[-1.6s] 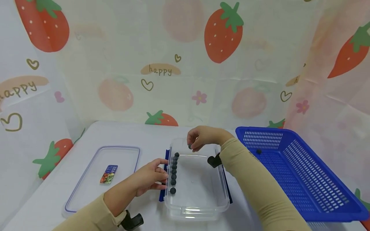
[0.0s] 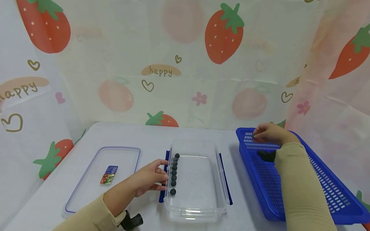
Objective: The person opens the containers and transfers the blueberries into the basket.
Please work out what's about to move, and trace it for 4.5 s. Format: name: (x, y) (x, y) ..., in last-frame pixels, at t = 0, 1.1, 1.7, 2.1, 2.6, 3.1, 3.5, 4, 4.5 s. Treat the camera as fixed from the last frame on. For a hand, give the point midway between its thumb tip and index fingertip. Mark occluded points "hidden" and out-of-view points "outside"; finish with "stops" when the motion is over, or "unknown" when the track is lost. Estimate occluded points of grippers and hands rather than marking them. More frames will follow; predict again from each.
dark blueberry: (254, 140) hidden (296, 178) stops
right hand: (248, 135) (242, 131) (206, 131) (187, 141) (179, 152) (177, 155) (176, 155) stops

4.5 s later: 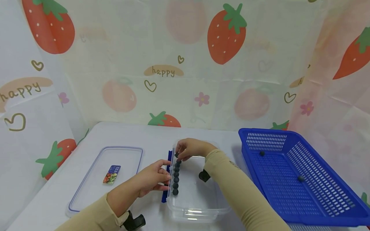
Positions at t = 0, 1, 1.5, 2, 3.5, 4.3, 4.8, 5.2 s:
dark blueberry: (177, 155) (186, 140) (214, 133) (241, 132) (254, 153) stops
right hand: (176, 153) (185, 139) (210, 132) (236, 131) (249, 132) (211, 128) (190, 139) (181, 147)

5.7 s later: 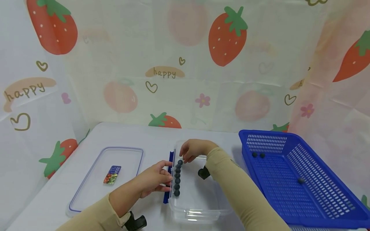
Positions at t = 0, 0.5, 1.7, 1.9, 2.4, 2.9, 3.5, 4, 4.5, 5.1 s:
dark blueberry: (180, 162) (179, 162) (178, 156) (179, 156) (185, 149) (202, 137) (237, 129) (257, 135) (265, 140) hidden
right hand: (180, 155) (179, 159) (177, 153) (177, 152) (184, 147) (200, 136) (232, 129) (250, 133) (258, 139) (258, 139)

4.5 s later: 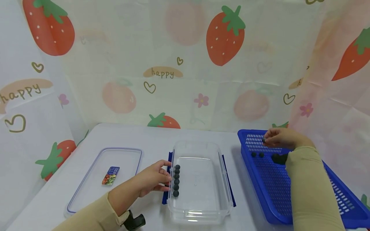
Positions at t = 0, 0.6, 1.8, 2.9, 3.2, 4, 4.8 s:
dark blueberry: (177, 167) (177, 167) (177, 167) (177, 166) (177, 164) (177, 155) (205, 132)
right hand: (257, 139) (257, 139) (195, 140) (178, 161) (177, 161) (176, 152) (204, 131)

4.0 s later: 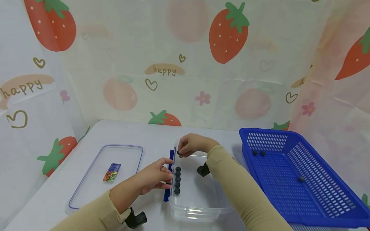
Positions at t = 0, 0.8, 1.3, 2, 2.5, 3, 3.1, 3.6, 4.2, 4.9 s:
dark blueberry: (179, 153) (208, 130) (239, 131) (257, 144) (263, 149) (277, 181) (281, 190) stops
right hand: (177, 150) (205, 129) (232, 130) (249, 143) (252, 147) (252, 144) (251, 142) (232, 131) (196, 139) (181, 161)

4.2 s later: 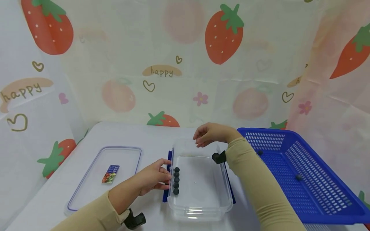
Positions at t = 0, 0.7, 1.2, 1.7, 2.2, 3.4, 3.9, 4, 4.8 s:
dark blueberry: (177, 170) (177, 170) (177, 170) (177, 163) (180, 152) (246, 131) (258, 143) (259, 144) hidden
right hand: (193, 139) (179, 161) (178, 164) (176, 159) (179, 149) (240, 131) (252, 142) (254, 143) (246, 134)

